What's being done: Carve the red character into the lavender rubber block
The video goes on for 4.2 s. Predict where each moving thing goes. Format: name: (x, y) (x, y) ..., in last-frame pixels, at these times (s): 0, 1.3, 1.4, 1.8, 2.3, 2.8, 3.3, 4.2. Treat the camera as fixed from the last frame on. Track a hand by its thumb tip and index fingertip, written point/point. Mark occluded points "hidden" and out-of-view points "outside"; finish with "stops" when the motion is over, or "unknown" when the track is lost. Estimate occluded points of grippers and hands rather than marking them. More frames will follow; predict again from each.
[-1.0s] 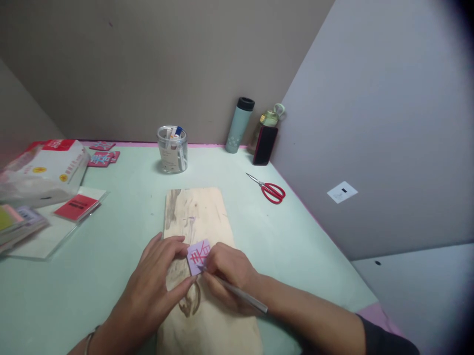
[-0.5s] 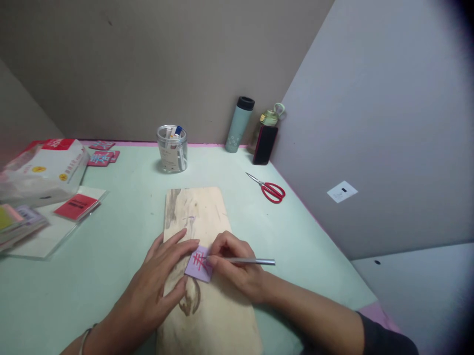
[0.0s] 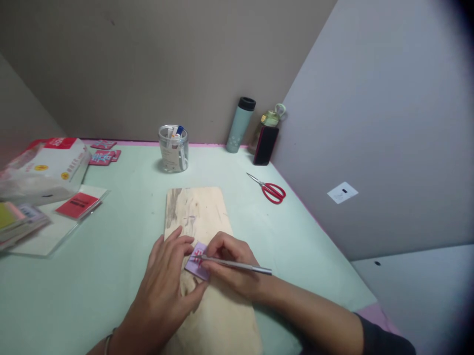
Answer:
silver carving knife: (236, 265) (236, 262) (237, 262) (233, 268) (229, 274) (229, 282) stops
left hand: (199, 271)/(196, 253) (189, 271)/(190, 263) (189, 271)/(191, 258) (189, 270)/(191, 245) (185, 268)/(190, 244) (185, 268)/(190, 245) stops
right hand: (200, 264)/(213, 262) (203, 260)/(214, 266) (203, 260)/(209, 266) (206, 269)/(211, 270) (203, 272)/(208, 275) (203, 273)/(207, 278) (202, 274)/(209, 279) (205, 273)/(212, 278)

